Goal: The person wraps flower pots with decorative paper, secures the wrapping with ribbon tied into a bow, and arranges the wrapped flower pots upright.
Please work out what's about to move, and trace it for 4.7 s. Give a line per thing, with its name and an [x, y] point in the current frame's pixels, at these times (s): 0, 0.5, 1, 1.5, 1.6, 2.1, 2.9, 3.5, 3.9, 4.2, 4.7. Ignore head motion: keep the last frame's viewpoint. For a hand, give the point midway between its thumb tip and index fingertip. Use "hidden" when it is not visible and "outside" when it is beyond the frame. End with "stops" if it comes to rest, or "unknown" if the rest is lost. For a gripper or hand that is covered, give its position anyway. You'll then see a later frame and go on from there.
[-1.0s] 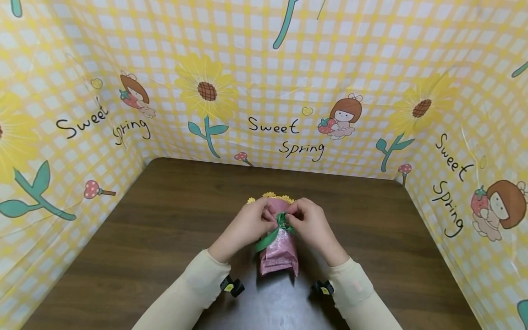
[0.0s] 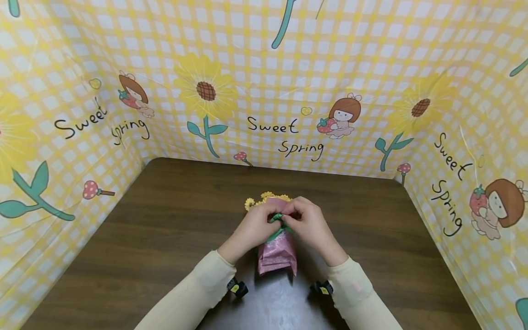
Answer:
left hand: [273, 220] [272, 221] [269, 222] [269, 222] [270, 224] [275, 231] [266, 222] [270, 222] [266, 218] stops

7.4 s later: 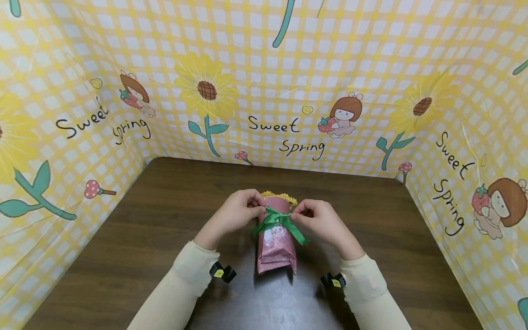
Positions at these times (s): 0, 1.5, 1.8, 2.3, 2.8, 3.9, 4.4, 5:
left hand: [256, 208] [252, 209] [251, 210] [249, 211] [247, 211] [245, 212] stops

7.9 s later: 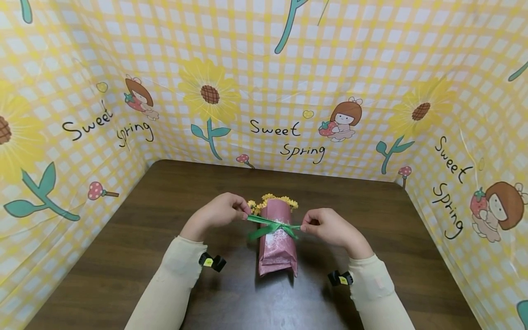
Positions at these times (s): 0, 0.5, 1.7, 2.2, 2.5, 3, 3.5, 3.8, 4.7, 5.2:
left hand: [239, 215] [239, 214] [238, 216] [239, 216] [239, 216] [239, 216] [241, 221] [245, 225] [254, 231] [256, 229]
right hand: [294, 228] [294, 228] [296, 229] [294, 229] [293, 228] [292, 225] [294, 219] [294, 219] [280, 227] [279, 229]

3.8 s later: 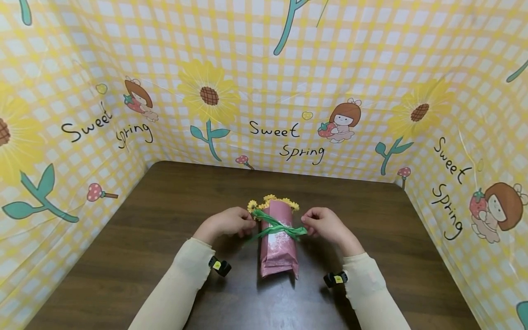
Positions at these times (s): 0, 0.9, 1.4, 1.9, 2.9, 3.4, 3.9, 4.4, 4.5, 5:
yellow flower pot wrapped in pink paper: [279, 237] [279, 236] [279, 236] [277, 233] [279, 210] [280, 205] [280, 205] [280, 208] stops
left hand: [245, 226] [253, 232] [256, 230] [257, 229] [257, 217] [257, 216] [258, 216] [257, 220] stops
right hand: [293, 220] [279, 228] [278, 230] [278, 228] [281, 214] [281, 211] [279, 214] stops

